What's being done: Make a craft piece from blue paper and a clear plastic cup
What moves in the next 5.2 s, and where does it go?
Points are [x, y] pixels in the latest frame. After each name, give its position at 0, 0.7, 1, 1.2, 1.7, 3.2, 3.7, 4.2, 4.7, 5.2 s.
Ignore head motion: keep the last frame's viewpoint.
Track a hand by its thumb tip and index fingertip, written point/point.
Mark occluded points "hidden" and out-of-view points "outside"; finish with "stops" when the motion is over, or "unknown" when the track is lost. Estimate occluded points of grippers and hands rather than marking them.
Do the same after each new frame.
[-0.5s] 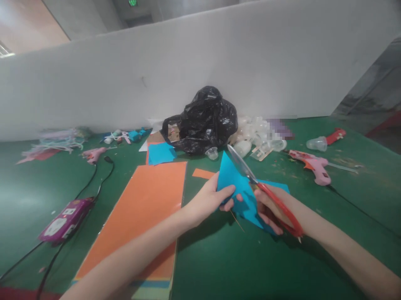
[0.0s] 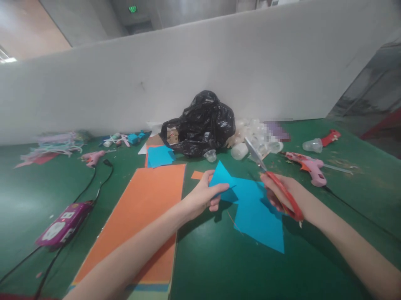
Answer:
diagonally creased blue paper square: [224, 183] [236, 190] [243, 192] [246, 200] [258, 216] [237, 193] [236, 189] [236, 191] [239, 199] [245, 207]
plain blue paper square: [260, 223] [260, 223] [260, 223] [260, 223] [260, 223] [265, 215] [266, 213] [267, 217] [280, 222] [272, 222]
left hand: [237, 185]/[225, 175] [254, 209]/[241, 188] [255, 215]/[236, 174] [248, 198]/[242, 180] [248, 205]/[254, 197] [233, 203]/[237, 186] [237, 195]/[237, 183] [239, 194]/[238, 183] [236, 181]/[235, 176] [244, 198]/[237, 192]
right hand: [259, 174]/[269, 189] [244, 200]/[251, 208] [246, 196]/[254, 205] [250, 200]/[262, 210] [260, 192]/[257, 189] [255, 189]/[256, 192] [256, 185]/[252, 183] [255, 186]/[251, 189] [260, 188]/[259, 195] [258, 186]/[263, 193]

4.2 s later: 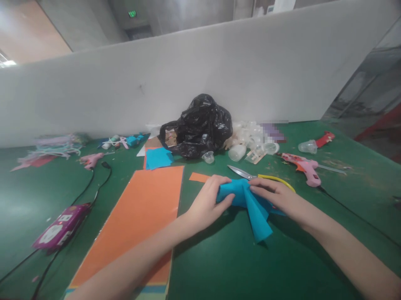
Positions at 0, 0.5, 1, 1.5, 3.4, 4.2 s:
diagonally creased blue paper square: [233, 193] [236, 200] [242, 208] [243, 213] hidden [164, 158]
plain blue paper square: [259, 216] [272, 220] [266, 221] [263, 228] hidden hidden
left hand: [236, 196]/[235, 184] [233, 182]/[232, 177] [241, 199]/[234, 193] [255, 206]/[244, 205] unknown
right hand: [251, 187]/[248, 190] [256, 189]/[255, 195] [254, 187]/[260, 194] [250, 190]/[257, 197] [264, 178]/[259, 183] [255, 185]/[254, 187]

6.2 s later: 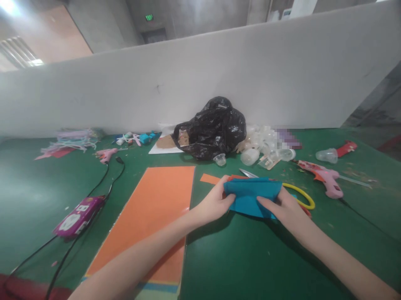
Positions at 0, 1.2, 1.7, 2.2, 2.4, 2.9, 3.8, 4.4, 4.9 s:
diagonally creased blue paper square: [252, 197] [249, 195] [234, 225] [159, 184] [156, 190] [148, 191] stops
long blue paper strip: [271, 217] [271, 217] [271, 217] [271, 217] [271, 217] [271, 217] [271, 213] [263, 203] [256, 175]
stack of blue and orange paper squares: [252, 197] [250, 194] [235, 224] [160, 185] [157, 191] [152, 194] stops
left hand: [241, 196]/[242, 190] [239, 193]/[244, 183] [222, 223]/[220, 195] [155, 189]/[153, 171] [146, 194]/[145, 175] [245, 204]/[243, 188] [254, 203]/[255, 191] [242, 187]/[249, 181] [239, 171]/[232, 164]

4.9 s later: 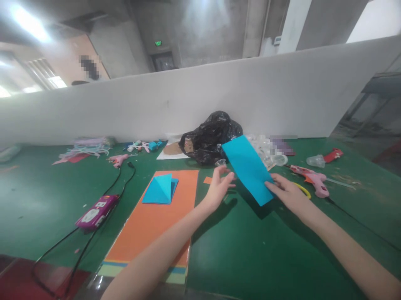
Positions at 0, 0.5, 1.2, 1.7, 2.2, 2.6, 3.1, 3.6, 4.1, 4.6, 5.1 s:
long blue paper strip: [249, 170] [230, 179] [231, 177] [232, 175] [231, 176] [233, 171] stops
left hand: [238, 171]/[233, 167] [235, 174]/[234, 178] [236, 176]/[233, 184] [241, 176]/[238, 181] [246, 178]/[243, 179] [265, 197]/[260, 186] [256, 189]/[247, 196] [254, 187]/[245, 198] [254, 185]/[243, 197] [252, 183]/[241, 197] [252, 185]/[246, 195]
right hand: [267, 181]/[266, 181] [264, 193]/[252, 181] [257, 199]/[249, 195] [258, 187]/[257, 191] [258, 188]/[261, 184] [258, 188]/[258, 189] [253, 192]/[253, 196] [252, 195]/[256, 202] [252, 193]/[264, 206] [250, 196]/[258, 208] [248, 198]/[256, 208]

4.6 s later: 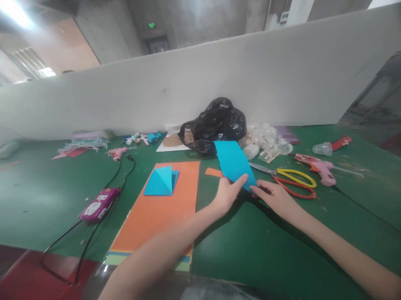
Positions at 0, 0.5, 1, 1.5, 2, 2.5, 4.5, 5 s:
long blue paper strip: [236, 165] [235, 163] [235, 164] [236, 164] [237, 160] [237, 160] [262, 176] [256, 172]
left hand: [254, 173]/[243, 187] [255, 175]/[248, 185] [255, 174]/[245, 187] [254, 174]/[246, 186] [250, 169]/[242, 181] [242, 164]/[229, 180] [266, 183]/[255, 203] [258, 176]/[243, 194]

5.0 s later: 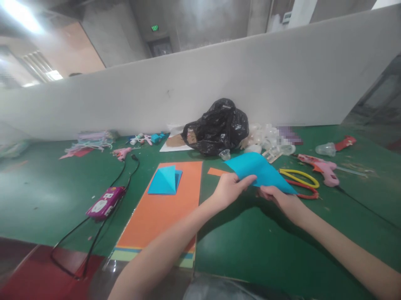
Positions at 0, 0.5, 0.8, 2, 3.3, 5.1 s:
scissors with red and yellow handles: [286, 178] [286, 178] [286, 178] [286, 178] [280, 175] [275, 181]
long blue paper strip: [258, 172] [230, 156] [249, 166] [241, 162] [242, 161] [209, 137]
left hand: [261, 175]/[245, 193] [233, 156]/[223, 174] [253, 169]/[241, 188] [243, 162]/[229, 178] [246, 167]/[237, 168] [219, 141]/[213, 145]

